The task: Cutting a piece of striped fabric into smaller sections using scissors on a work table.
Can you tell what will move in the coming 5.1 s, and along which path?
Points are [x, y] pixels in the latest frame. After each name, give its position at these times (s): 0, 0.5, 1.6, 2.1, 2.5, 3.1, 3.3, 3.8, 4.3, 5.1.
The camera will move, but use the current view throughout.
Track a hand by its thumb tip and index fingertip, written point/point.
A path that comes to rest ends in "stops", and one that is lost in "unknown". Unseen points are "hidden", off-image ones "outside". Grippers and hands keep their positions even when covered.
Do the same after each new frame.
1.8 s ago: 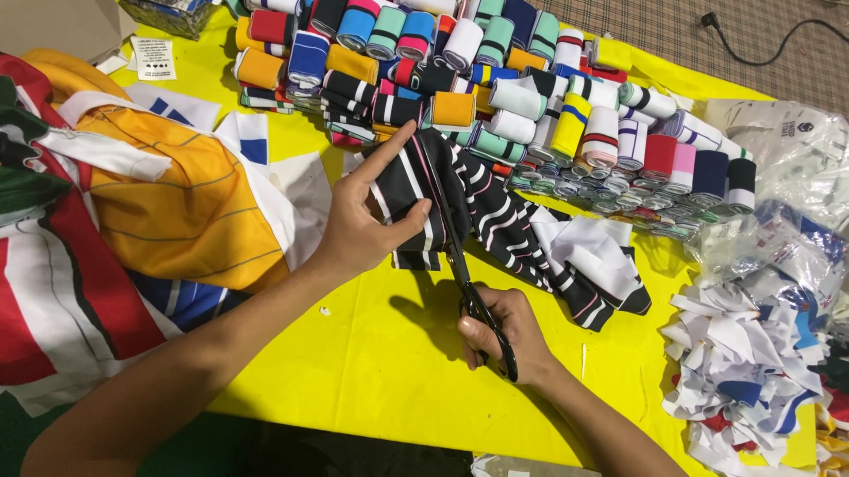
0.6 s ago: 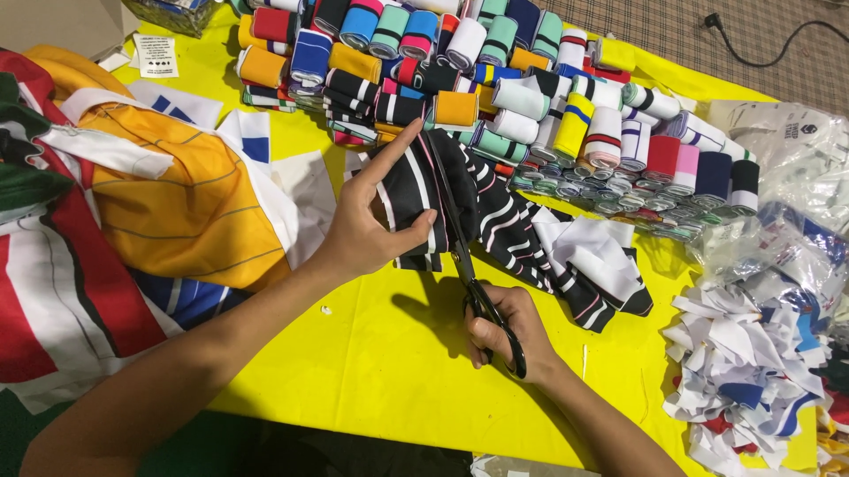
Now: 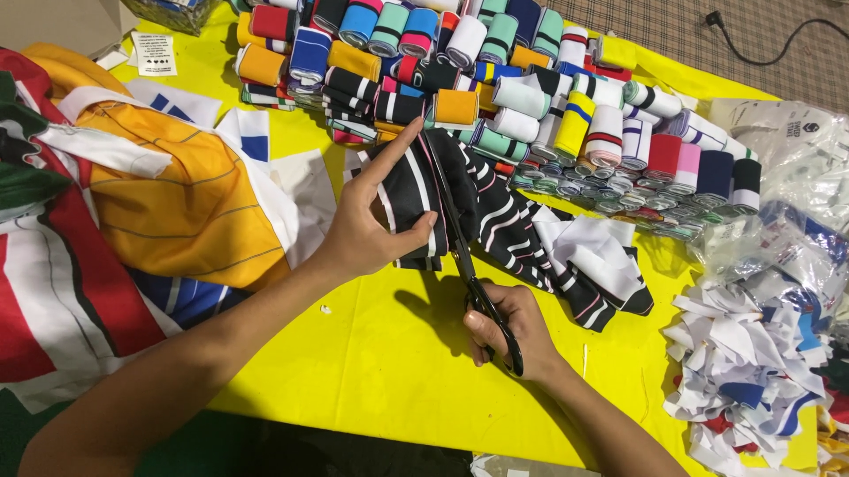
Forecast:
black-handled scissors: [466, 268] [466, 266] [464, 267] [459, 250] stops
black fabric with white and pink stripes: [467, 199] [466, 199] [465, 200] [478, 183] stops
left hand: [434, 221]/[418, 121] [433, 212]/[421, 120] [434, 214]/[425, 125] [458, 156]/[464, 71] [452, 164]/[454, 80] [453, 171]/[451, 85] stops
right hand: [464, 314]/[471, 335] [463, 311]/[472, 334] [471, 327]/[473, 338] [426, 292]/[432, 305] [451, 298]/[452, 320] [457, 299]/[456, 314] [456, 298]/[453, 317] [467, 302]/[459, 312] [461, 295]/[460, 315] [453, 285]/[457, 317]

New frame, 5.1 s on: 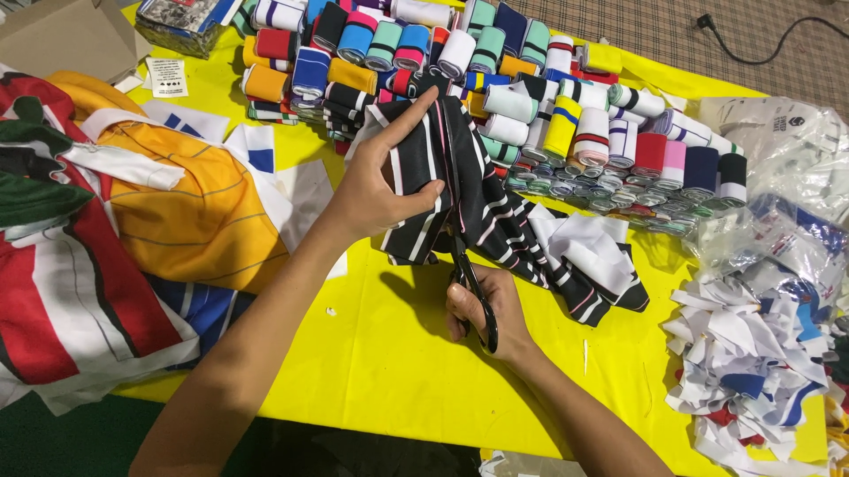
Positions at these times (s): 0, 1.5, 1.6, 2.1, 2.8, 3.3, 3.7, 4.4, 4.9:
left hand: [445, 183]/[437, 95] [444, 191]/[436, 94] [444, 190]/[436, 93] [447, 196]/[437, 92] [444, 196]/[436, 93] [445, 190]/[435, 93] [429, 162]/[415, 86] [442, 172]/[428, 96] [435, 164]/[427, 94]

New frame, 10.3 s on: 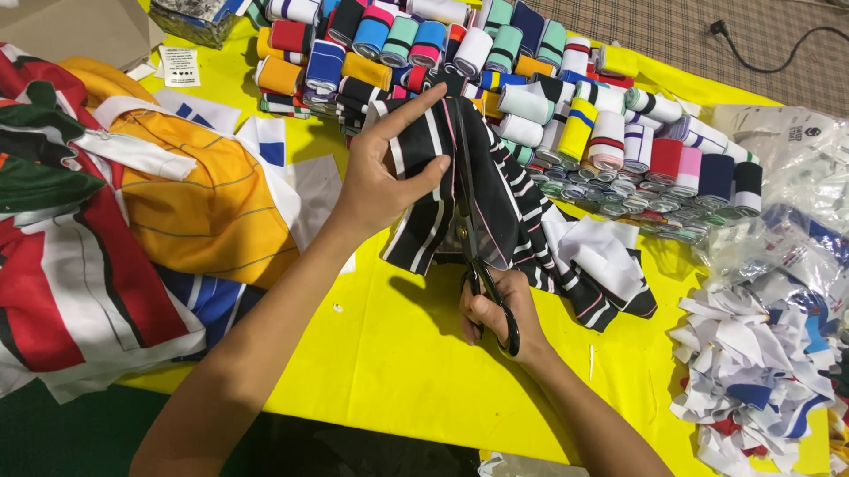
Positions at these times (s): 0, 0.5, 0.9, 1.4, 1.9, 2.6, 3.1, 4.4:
left hand: [447, 158]/[443, 91] [451, 166]/[444, 89] [450, 166]/[445, 88] [450, 167]/[444, 89] [452, 173]/[447, 87] [453, 177]/[447, 86] [453, 184]/[447, 87] [455, 187]/[448, 88]

